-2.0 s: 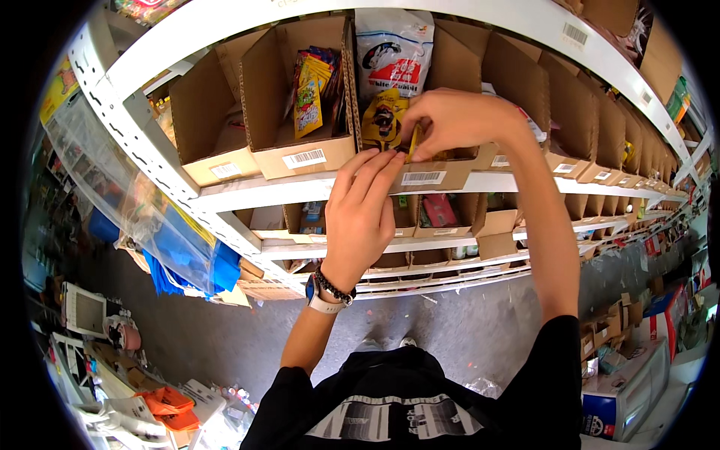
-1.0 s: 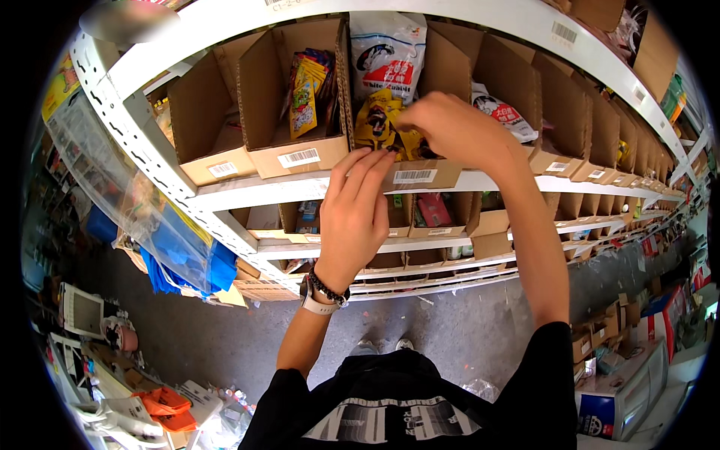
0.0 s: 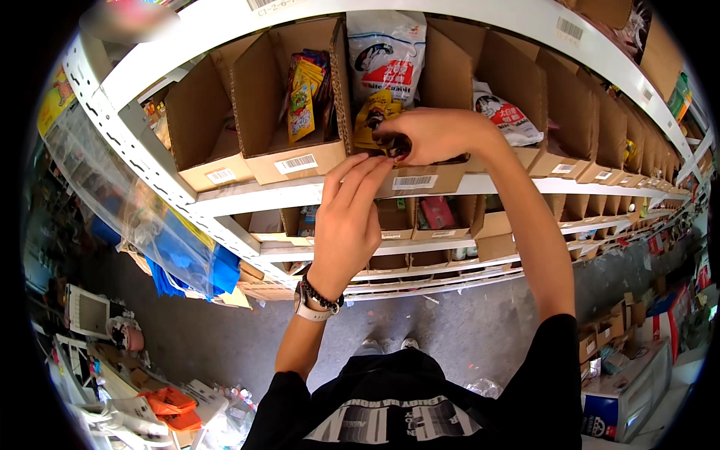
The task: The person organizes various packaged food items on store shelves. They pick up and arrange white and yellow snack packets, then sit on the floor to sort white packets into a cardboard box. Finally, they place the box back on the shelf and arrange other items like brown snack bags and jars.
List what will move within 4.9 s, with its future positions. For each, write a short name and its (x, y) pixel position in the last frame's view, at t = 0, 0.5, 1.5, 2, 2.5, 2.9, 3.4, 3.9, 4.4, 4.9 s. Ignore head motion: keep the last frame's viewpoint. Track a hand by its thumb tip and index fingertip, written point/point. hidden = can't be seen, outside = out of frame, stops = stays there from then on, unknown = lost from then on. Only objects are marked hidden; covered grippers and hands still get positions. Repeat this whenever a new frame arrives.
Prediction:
cardboard bin with yellow snacks: (409, 118) (409, 118) (409, 118) (409, 118) (409, 118) (409, 118) (409, 118) (410, 111) (401, 105) (401, 105)
open cardboard box for white candy bags: (509, 111) (509, 111) (509, 111) (509, 111) (509, 111) (509, 111) (511, 113) (537, 134) (552, 154) (556, 173)
left hand: (364, 198)/(388, 164) (364, 199)/(389, 163) (343, 210)/(366, 189) (351, 219)/(367, 198) (350, 215)/(371, 200) (354, 224)/(375, 210) (453, 243)/(471, 234) (425, 196)/(430, 165) (472, 226)/(466, 196) (479, 256)/(485, 232)
right hand: (401, 167)/(388, 143) (397, 112)/(385, 99) (384, 157)/(365, 141) (397, 163)/(379, 148) (398, 147)/(392, 112) (457, 139)/(460, 124) (506, 162)/(519, 144) (514, 181)/(524, 168) (527, 212)/(539, 194) (525, 258)/(538, 242)

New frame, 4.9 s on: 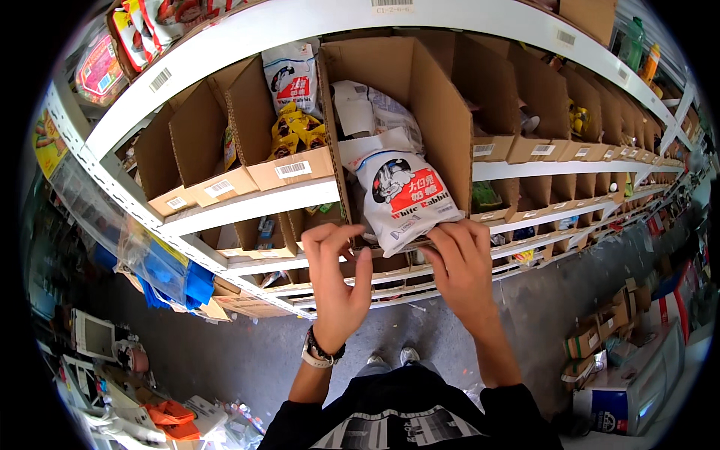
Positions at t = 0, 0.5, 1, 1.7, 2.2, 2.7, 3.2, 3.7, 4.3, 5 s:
open cardboard box for white candy bags: (398, 152) (393, 159) (392, 160) (383, 167) (396, 195) (463, 322) (425, 345) (416, 340) stops
White Rabbit candy bag: (377, 112) (377, 112) (377, 112) (377, 112) (377, 112) (377, 112) (377, 112) (377, 112) (414, 338) (421, 333)
White Rabbit candy bag: (403, 191) (403, 191) (378, 210) (374, 213) (421, 350) stops
left hand: (359, 251)/(352, 226) (348, 204)/(335, 182) (351, 208)/(347, 196) (352, 208)/(343, 195) (355, 257)/(351, 263) (415, 361)/(413, 336) (415, 366)/(412, 364) (405, 337)/(409, 331) (407, 338)/(414, 330) (420, 325)/(420, 325)
right hand: (426, 250)/(431, 231) (428, 267)/(430, 251) (381, 214)/(398, 170) (408, 210)/(423, 173) (455, 238)/(466, 230) (478, 349)/(481, 344) (444, 357)/(445, 351) (429, 347)/(430, 346) (430, 348)/(432, 341) (422, 343)/(424, 334)

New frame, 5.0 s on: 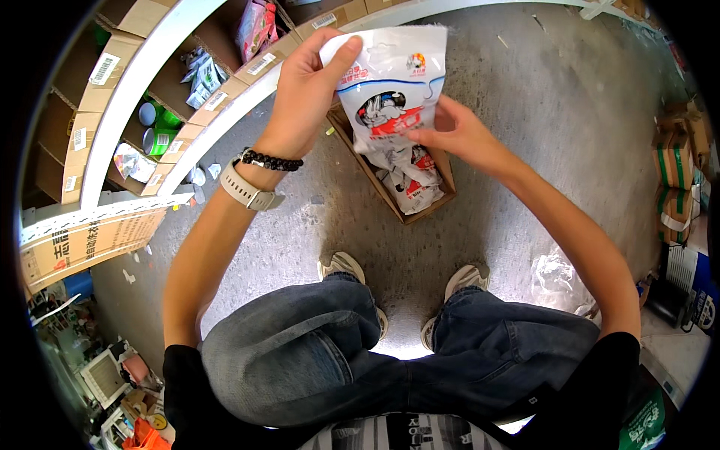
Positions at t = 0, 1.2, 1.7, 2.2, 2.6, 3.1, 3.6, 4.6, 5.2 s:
White Rabbit candy bag: (389, 90) (381, 93) (409, 99) (380, 86) (305, 87) (307, 87) (293, 106) (384, 121) (381, 132)
White Rabbit candy bag: hidden hidden hidden hidden (377, 148) (369, 143) (381, 134) (459, 128) (465, 129)
left hand: (360, 46)/(364, 51) (391, 109)/(398, 108) (400, 137)/(398, 97) (386, 125)/(380, 103) (330, 94)/(325, 88) (314, 114)/(307, 106) (295, 119)/(291, 114) (364, 104)/(356, 99) (343, 111)/(344, 107)
right hand: (411, 135)/(406, 103) (423, 137)/(413, 112) (439, 83)/(424, 69) (401, 98)/(396, 75) (391, 112)/(391, 103) (372, 158)/(372, 130) (368, 118)/(371, 115) (459, 109)/(455, 108) (458, 111)/(457, 107)

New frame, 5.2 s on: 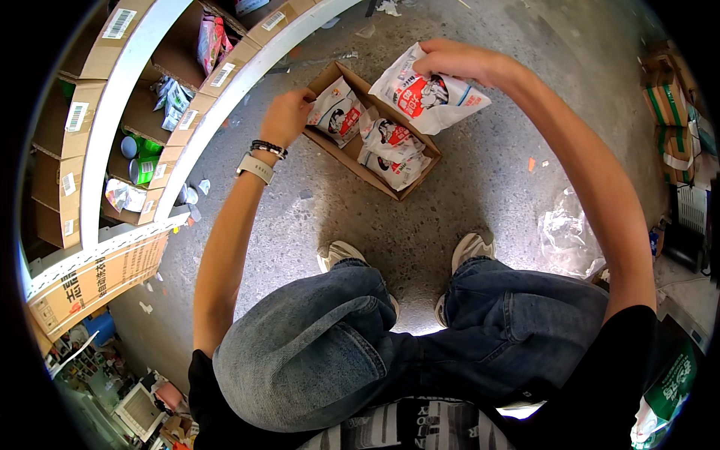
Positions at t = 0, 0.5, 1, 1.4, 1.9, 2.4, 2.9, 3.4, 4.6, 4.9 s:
White Rabbit candy bag: (428, 91) (408, 85) (374, 91) (385, 93) (402, 56) (372, 52) (361, 62) (299, 67) (346, 123) (347, 123)
White Rabbit candy bag: (390, 137) (390, 137) (390, 137) (390, 137) (390, 137) (390, 137) (390, 137) (381, 139) (431, 162) (422, 159)
left hand: (310, 103)/(311, 99) (339, 99)/(331, 97) (354, 112)/(357, 86) (342, 52)/(351, 52) (333, 47)/(338, 50) (296, 19)/(323, 43) (298, 31)/(307, 30) (293, 51)/(291, 56) (318, 102)/(319, 99) (316, 102)/(314, 92)
right hand: (418, 74)/(418, 72) (413, 67)/(406, 64) (415, 71)/(403, 52) (433, 91)/(421, 85) (438, 78)/(426, 70) (415, 121)/(402, 96) (404, 116)/(391, 99) (392, 156)/(387, 130) (454, 168)/(436, 155) (446, 164)/(425, 149)

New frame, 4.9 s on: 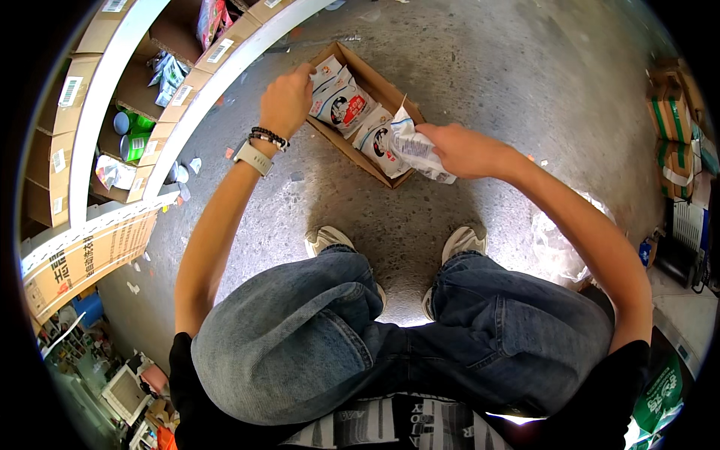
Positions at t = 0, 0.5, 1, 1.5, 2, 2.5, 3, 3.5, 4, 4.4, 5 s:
White Rabbit candy bag: (419, 146) (394, 117) (365, 91) (375, 82) (345, 62) (361, 71) (370, 55) outside (347, 8) (331, 37) (343, 85)
left hand: (313, 82)/(311, 72) (375, 72)/(382, 83) (330, 63)/(347, 65) (334, 47)/(347, 57) (291, 34)/(314, 40) (308, 38)/(331, 47) (299, 27)/(319, 36) outside outside outside (344, 69)/(335, 67)
right hand: (443, 154)/(422, 137) (410, 162)/(388, 117) (411, 145)/(421, 86) (433, 101)/(415, 109) (465, 67)/(431, 65) (435, 80)/(421, 75) (452, 63)/(438, 68) (408, 90)/(383, 73) (384, 122)/(370, 132) (402, 142)/(397, 142) (395, 162)/(401, 139)

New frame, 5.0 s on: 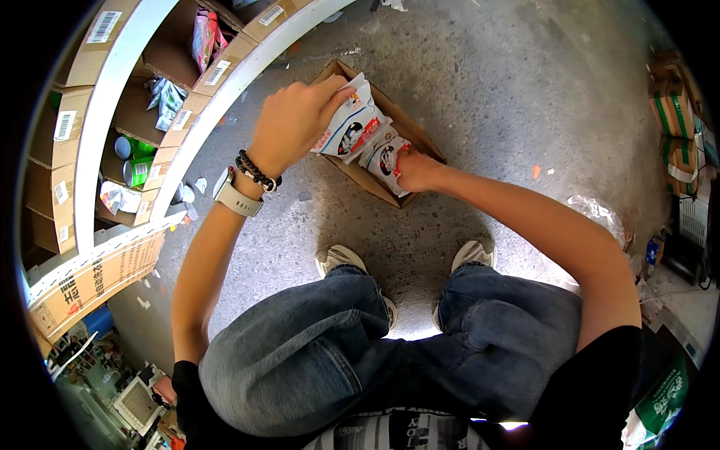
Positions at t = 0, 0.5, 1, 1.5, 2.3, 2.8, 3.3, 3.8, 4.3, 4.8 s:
White Rabbit candy bag: (351, 121) (322, 112) (332, 120) (370, 139) (364, 134) (380, 155) stops
White Rabbit candy bag: (388, 160) (381, 157) (403, 173) (488, 196) (466, 189) (460, 167) (445, 122) (424, 103) (435, 79) (422, 61)
left hand: (349, 93)/(340, 90) (338, 100)/(334, 93) (347, 101)/(341, 93) (357, 108)/(349, 101) (324, 113)/(328, 110) (399, 119)/(392, 109) (365, 83)/(379, 94) (326, 82)/(341, 87) (339, 48)/(343, 49) (299, 26)/(297, 24)
right hand: (403, 179)/(409, 155) (395, 171)/(411, 141) (420, 180)/(420, 167) (490, 195)/(482, 179) (473, 188)/(465, 169) (460, 169)/(449, 154) (472, 118)/(453, 115) (478, 91)/(458, 83) (427, 127)/(405, 126) (420, 142)/(406, 133)

